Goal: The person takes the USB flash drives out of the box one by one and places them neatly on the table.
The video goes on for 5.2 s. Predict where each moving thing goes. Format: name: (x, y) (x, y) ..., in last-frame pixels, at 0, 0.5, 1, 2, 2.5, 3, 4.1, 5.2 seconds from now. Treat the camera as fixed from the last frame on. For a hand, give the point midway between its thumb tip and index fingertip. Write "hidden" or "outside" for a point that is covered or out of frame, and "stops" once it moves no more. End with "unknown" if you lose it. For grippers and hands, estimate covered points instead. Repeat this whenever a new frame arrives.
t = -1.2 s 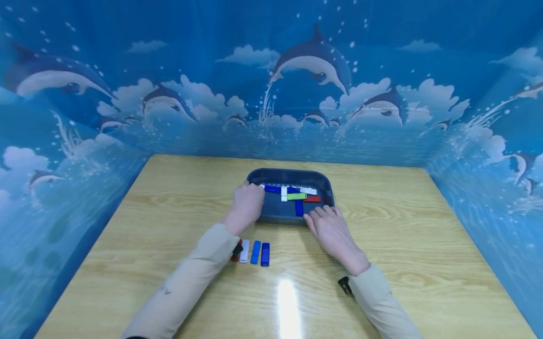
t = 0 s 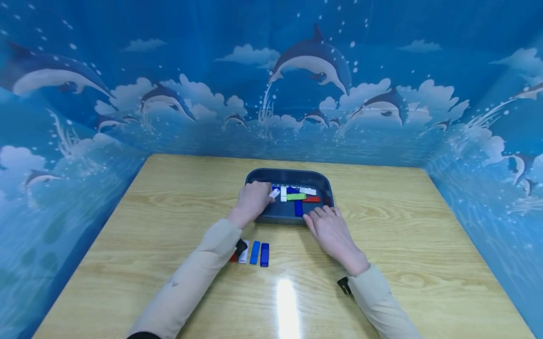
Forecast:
white rectangular USB flash drive: (274, 194) (281, 196) (282, 222) (282, 247) (279, 252) stops
left hand: (272, 198) (281, 200) (280, 227) (285, 249) (279, 253) (277, 242) (263, 194) (260, 188)

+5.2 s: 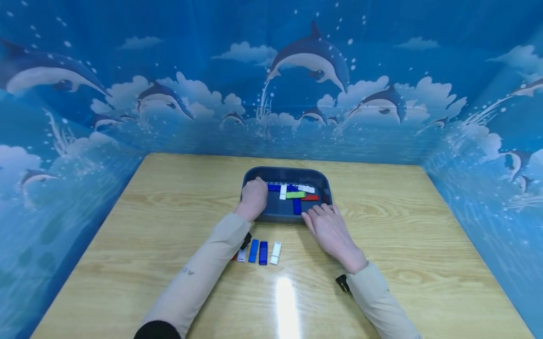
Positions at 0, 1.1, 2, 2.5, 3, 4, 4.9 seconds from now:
white rounded USB flash drive: hidden (285, 189) (289, 235) (293, 254) (292, 254) (284, 253) (284, 253)
left hand: (259, 186) (281, 198) (288, 241) (292, 259) (291, 256) (271, 212) (264, 216)

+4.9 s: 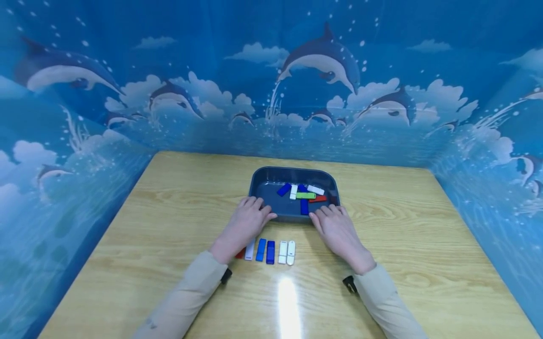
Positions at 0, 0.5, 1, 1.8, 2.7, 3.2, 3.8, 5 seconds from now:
green USB flash drive: (306, 195) (306, 195) (306, 195) (306, 196) (309, 187) (313, 216) (308, 251) (301, 254)
right hand: (311, 218) (311, 217) (311, 198) (309, 196) (311, 194) (314, 221) (311, 256) (302, 250)

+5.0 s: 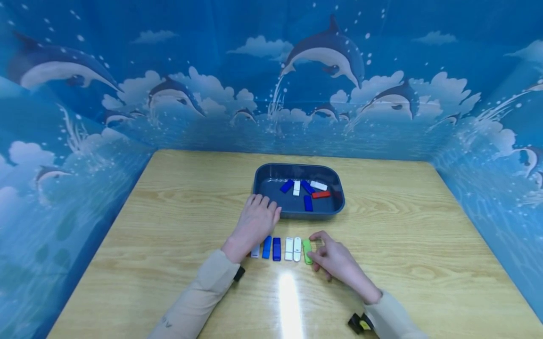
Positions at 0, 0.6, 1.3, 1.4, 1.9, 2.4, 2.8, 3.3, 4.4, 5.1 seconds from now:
dark blue USB flash drive: (308, 203) (308, 203) (308, 203) (308, 203) (308, 201) (303, 201) (301, 200) (301, 193) (321, 208) (323, 243)
right hand: (308, 247) (306, 242) (317, 197) (315, 197) (311, 209) (309, 207) (307, 203) (306, 195) (322, 213) (326, 250)

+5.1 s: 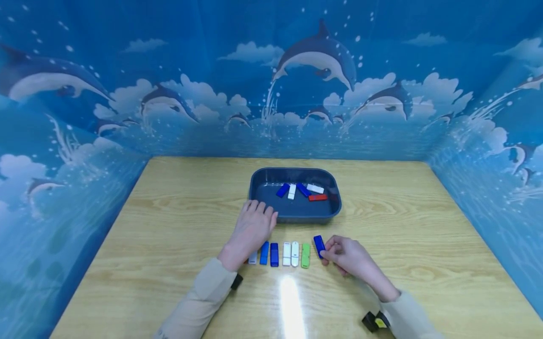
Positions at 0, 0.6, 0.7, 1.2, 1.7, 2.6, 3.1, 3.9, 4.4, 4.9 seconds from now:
dark blue USB flash drive: (303, 190) (303, 190) (303, 190) (303, 190) (303, 190) (301, 189) (300, 190) (304, 186) (318, 203) (324, 235)
right hand: (323, 254) (322, 265) (321, 266) (321, 257) (310, 219) (304, 195) (302, 194) (305, 191) (319, 209) (327, 241)

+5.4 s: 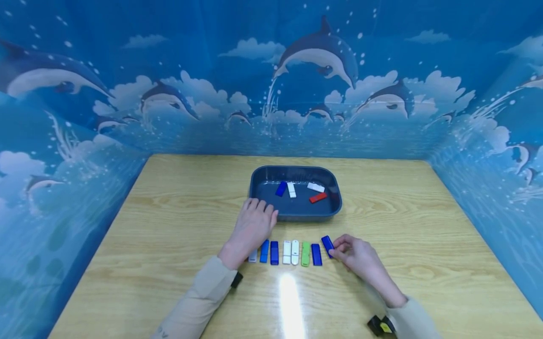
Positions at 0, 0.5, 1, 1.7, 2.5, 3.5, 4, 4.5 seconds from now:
dark blue USB flash drive: (281, 188) (281, 188) (281, 188) (281, 188) (282, 189) (289, 188) (302, 184) (323, 203)
right hand: (332, 251) (327, 250) (331, 247) (313, 207) (277, 189) (289, 192) (302, 187) (323, 208)

